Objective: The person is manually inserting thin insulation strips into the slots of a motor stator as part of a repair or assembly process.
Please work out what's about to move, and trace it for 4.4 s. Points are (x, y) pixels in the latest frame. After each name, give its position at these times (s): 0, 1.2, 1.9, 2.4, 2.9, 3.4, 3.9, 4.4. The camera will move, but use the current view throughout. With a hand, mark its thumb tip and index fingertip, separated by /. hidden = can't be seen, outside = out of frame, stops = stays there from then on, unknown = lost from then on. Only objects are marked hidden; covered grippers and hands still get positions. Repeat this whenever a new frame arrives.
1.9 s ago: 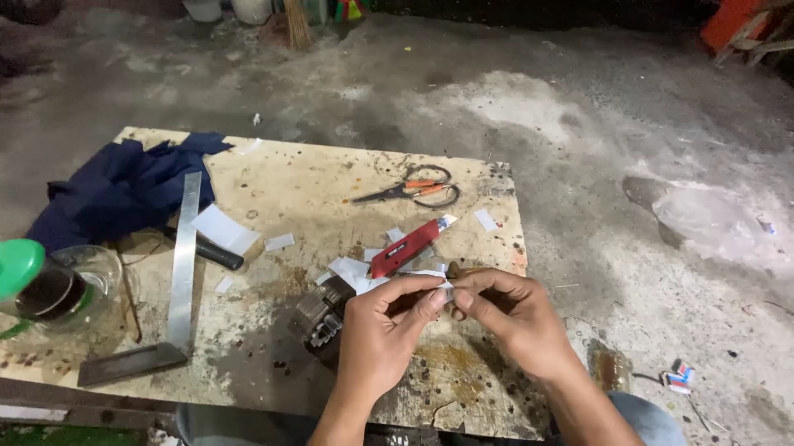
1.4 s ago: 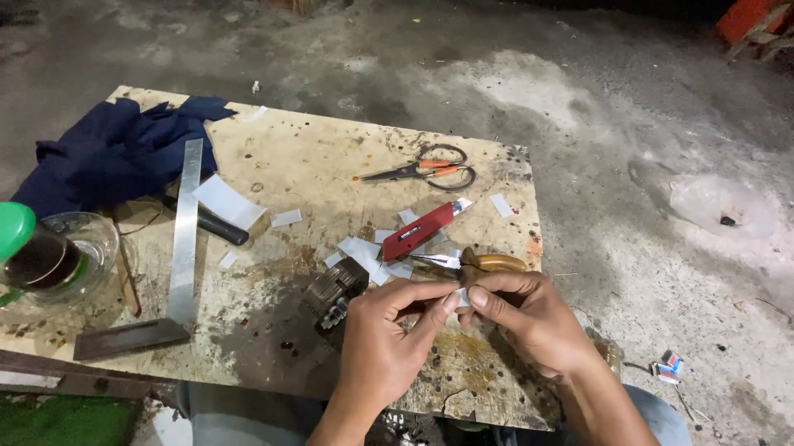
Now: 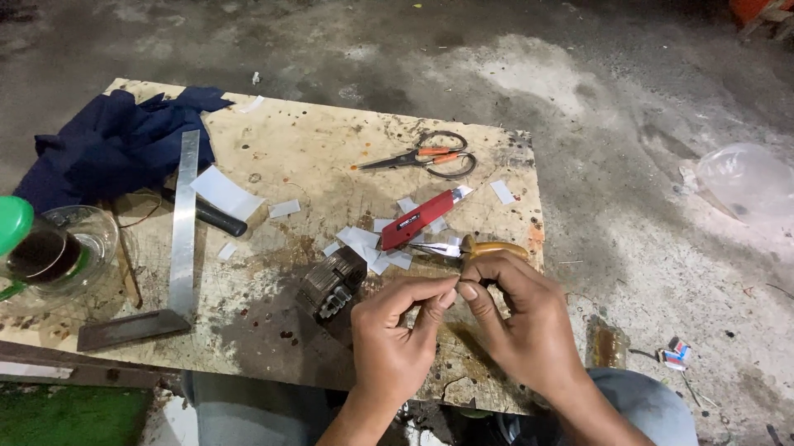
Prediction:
small white insulation strip: (457, 286) (438, 283) (420, 275) (423, 273) (420, 274) (418, 272) (429, 267) (460, 295)
yellow-handled needle-nose pliers: (469, 250) (469, 250) (496, 295) (474, 305) (469, 307) (472, 307) (503, 286) (511, 280)
left hand: (453, 296)/(454, 280) (435, 280)/(441, 273) (416, 288)/(419, 258) (419, 288)/(419, 264) (417, 292)/(414, 264) (419, 285)/(419, 258) (434, 285)/(429, 253) (453, 302)/(455, 279)
right hand: (457, 289)/(460, 278) (454, 289)/(452, 273) (464, 306)/(459, 264) (457, 322)/(442, 279) (447, 328)/(439, 282) (433, 321)/(433, 281) (470, 298)/(471, 285) (468, 299)/(460, 305)

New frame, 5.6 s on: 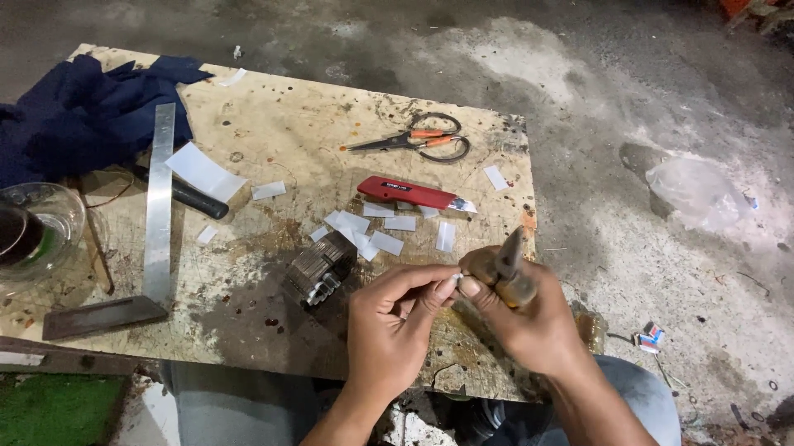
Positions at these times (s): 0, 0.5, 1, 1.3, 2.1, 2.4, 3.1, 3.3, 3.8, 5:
small white insulation strip: (458, 280) (446, 272) (434, 265) (433, 268) (438, 265) (442, 284) (452, 267) (445, 270) (456, 289) (448, 270)
yellow-handled needle-nose pliers: (507, 275) (473, 303) (478, 294) (477, 300) (466, 239) stops
left hand: (450, 291)/(454, 272) (437, 283)/(444, 280) (426, 275)/(428, 253) (427, 282)/(428, 259) (434, 276)/(439, 249) (440, 276)/(448, 248) (452, 284)/(447, 261) (445, 279)/(446, 264) (442, 292)/(448, 271) (447, 282)/(447, 259)
right hand: (460, 288)/(461, 295) (446, 302)/(450, 290) (446, 310)/(435, 266) (444, 313)/(437, 271) (468, 272)/(459, 217) (453, 293)/(442, 280) (460, 278)/(458, 255) (452, 274)/(451, 261) (464, 274)/(449, 269) (457, 281)/(457, 259)

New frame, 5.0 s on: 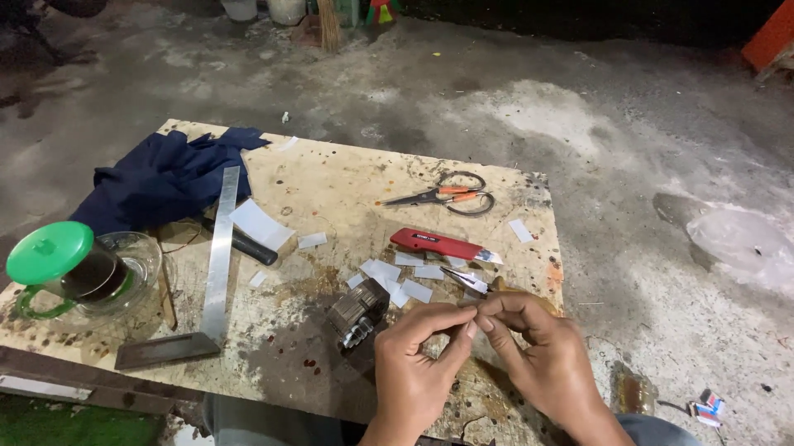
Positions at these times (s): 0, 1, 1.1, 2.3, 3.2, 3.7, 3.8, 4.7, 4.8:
small white insulation strip: (476, 318) (466, 313) (465, 306) (414, 343) hidden hidden hidden hidden hidden
dark metal motor stator: (360, 312) (360, 312) (360, 312) (355, 308) (391, 317) (391, 317) (388, 314) (390, 327) (392, 330)
left hand: (476, 329)/(475, 308) (460, 324)/(464, 307) (460, 322)/(463, 301) (367, 321)/(349, 280) (413, 320)/(388, 294) (410, 327)/(387, 287) (406, 320)/(386, 283) (407, 343)/(402, 296) (409, 347)/(406, 300)
right hand: (485, 330)/(485, 309) (469, 341)/(469, 314) (471, 342)/(468, 314) (431, 350)/(419, 339) (423, 359)/(419, 345) (419, 349)/(413, 333) (406, 369)/(415, 347) (439, 343)/(439, 318) (428, 343)/(433, 294)

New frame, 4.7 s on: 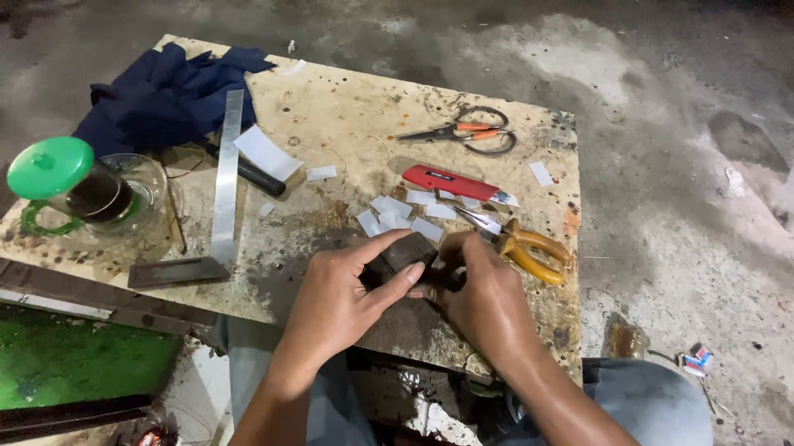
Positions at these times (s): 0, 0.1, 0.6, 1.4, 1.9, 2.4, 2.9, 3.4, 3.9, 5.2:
dark metal motor stator: (401, 260) (403, 263) (393, 280) (390, 278) (379, 261) (357, 242) stops
small white insulation strip: (427, 229) (427, 229) (427, 229) (427, 229) (427, 229) (437, 264) (463, 252) (492, 239) (489, 250) (491, 258)
left hand: (417, 276)/(414, 231) (419, 280)/(418, 235) (372, 254)/(380, 247) (369, 268)/(377, 258) (376, 289)/(362, 242) (387, 289)/(384, 272) (475, 235)/(486, 208) (495, 253)/(478, 230) (481, 257)/(485, 246) (482, 268)/(485, 253)
right hand: (448, 281)/(450, 255) (437, 279)/(446, 231) (440, 297)/(401, 239) (436, 295)/(401, 238) (445, 284)/(431, 229) (448, 268)/(428, 243) (462, 278)/(456, 284) (496, 260)/(508, 257) (493, 264)/(498, 248) (496, 272)/(494, 258)

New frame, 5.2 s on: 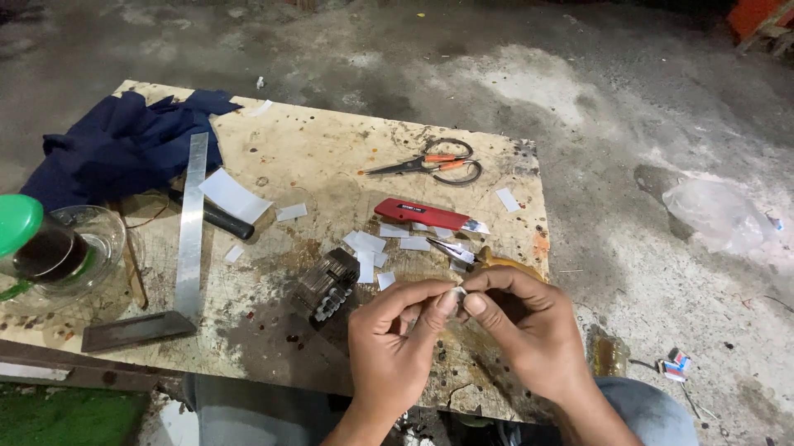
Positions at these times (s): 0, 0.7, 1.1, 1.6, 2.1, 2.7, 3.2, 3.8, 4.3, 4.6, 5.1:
yellow-handled needle-nose pliers: (481, 260) (481, 260) (470, 253) (475, 309) (471, 313) (485, 293) (511, 278) (517, 286) (513, 302) (507, 305) (498, 313)
small white insulation strip: (458, 292) (447, 298) (426, 274) (414, 278) (416, 275) (411, 274) (452, 278) (459, 294) (454, 287) (447, 298) (458, 291)
left hand: (451, 302)/(453, 286) (442, 296)/(449, 291) (429, 285)/(430, 259) (418, 287)/(419, 261) (421, 288)/(418, 263) (424, 287)/(414, 268) (449, 291)/(447, 258) (461, 304)/(462, 285) (453, 302)/(454, 281) (469, 307)/(460, 280) (458, 298)/(459, 290)
right hand: (467, 304)/(464, 289) (453, 308)/(458, 295) (468, 285)/(469, 240) (453, 329)/(442, 283) (451, 336)/(439, 283) (454, 308)/(458, 260) (471, 291)/(469, 294) (474, 296)/(473, 309) (467, 298)/(466, 294) (478, 298)/(475, 291) (469, 306)/(472, 302)

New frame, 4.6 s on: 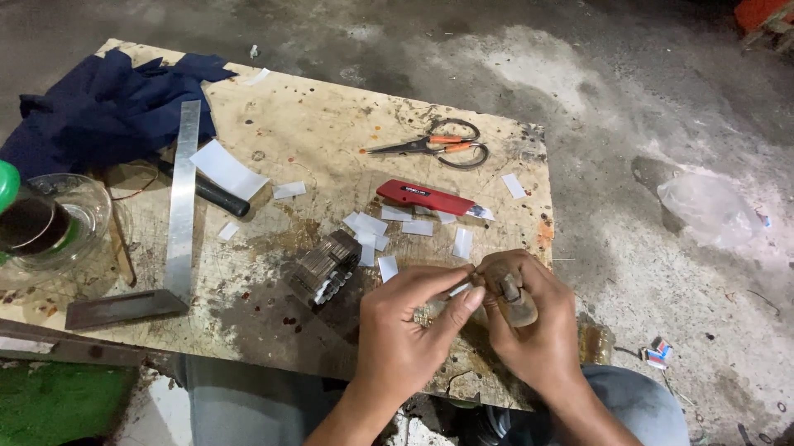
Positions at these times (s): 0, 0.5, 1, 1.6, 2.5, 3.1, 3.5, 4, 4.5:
yellow-handled needle-nose pliers: (516, 297) (506, 305) (513, 287) (489, 311) (479, 253) stops
small white insulation strip: (460, 289) (469, 283) (456, 272) (449, 275) (464, 294) (477, 274) stops
left hand: (480, 299)/(471, 270) (468, 289)/(467, 280) (449, 283)/(455, 263) (447, 289)/(448, 266) (456, 295)/(463, 255) (476, 294)/(475, 271) (467, 299)/(475, 281) (462, 286)/(457, 277) (479, 294)/(479, 267)
right hand: (486, 288)/(484, 282) (475, 296)/(479, 292) (468, 298)/(459, 272) (454, 318)/(447, 270) (470, 305)/(468, 289) (483, 290)/(483, 272) (494, 290)/(475, 278) (485, 289)/(480, 273) (484, 290)/(482, 272)

